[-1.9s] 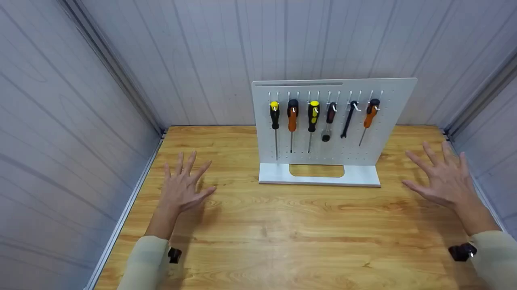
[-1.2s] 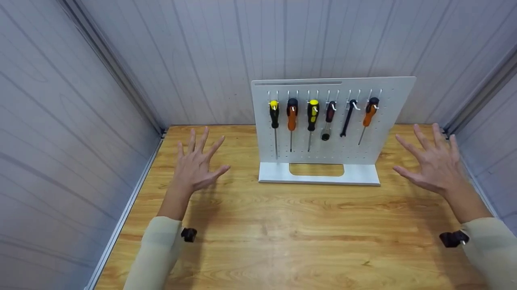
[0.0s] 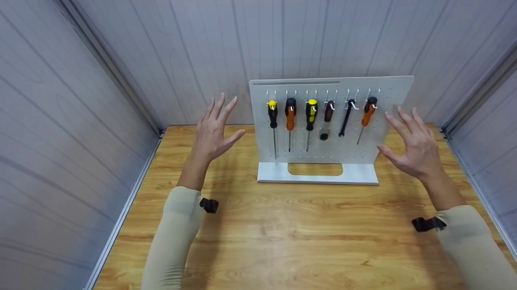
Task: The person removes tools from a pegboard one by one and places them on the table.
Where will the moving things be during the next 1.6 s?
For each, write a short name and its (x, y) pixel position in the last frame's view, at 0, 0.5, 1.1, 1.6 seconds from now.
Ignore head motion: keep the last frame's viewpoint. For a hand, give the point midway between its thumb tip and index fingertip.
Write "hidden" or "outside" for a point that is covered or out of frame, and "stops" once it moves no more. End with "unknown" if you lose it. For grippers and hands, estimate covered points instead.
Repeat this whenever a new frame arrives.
left hand: (238, 114) (247, 102) (253, 90) (257, 88)
right hand: (381, 130) (377, 121) (374, 110) (373, 108)

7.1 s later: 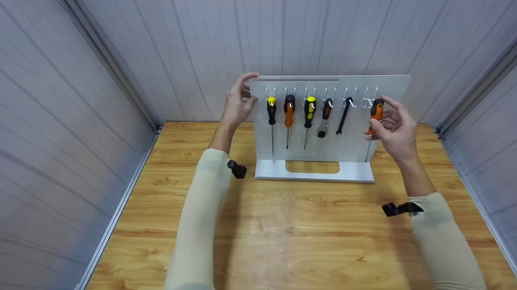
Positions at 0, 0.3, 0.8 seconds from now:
small orange and black screwdriver: (373, 127) (376, 127) (385, 134)
right hand: (372, 108) (375, 109) (383, 114)

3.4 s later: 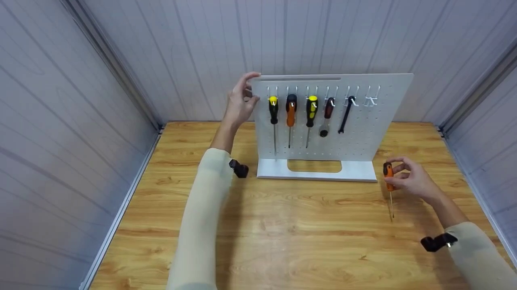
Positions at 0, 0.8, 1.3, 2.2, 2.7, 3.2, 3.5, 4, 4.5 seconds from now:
small orange and black screwdriver: (390, 187) (388, 202) stops
right hand: (382, 170) (379, 184) (381, 185) (386, 177) (382, 165) (376, 145) (371, 134) (361, 121) (352, 113)

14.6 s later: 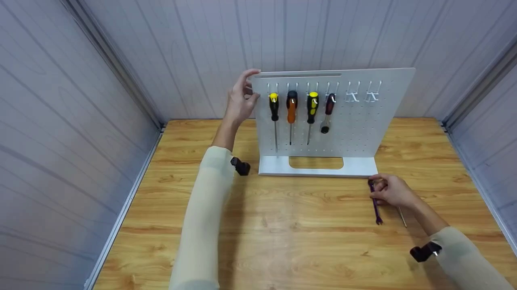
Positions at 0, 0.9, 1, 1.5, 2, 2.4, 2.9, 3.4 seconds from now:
right hand: (367, 186) (368, 186) (368, 186) (371, 176) (373, 161) (366, 152) (354, 140) (343, 126)

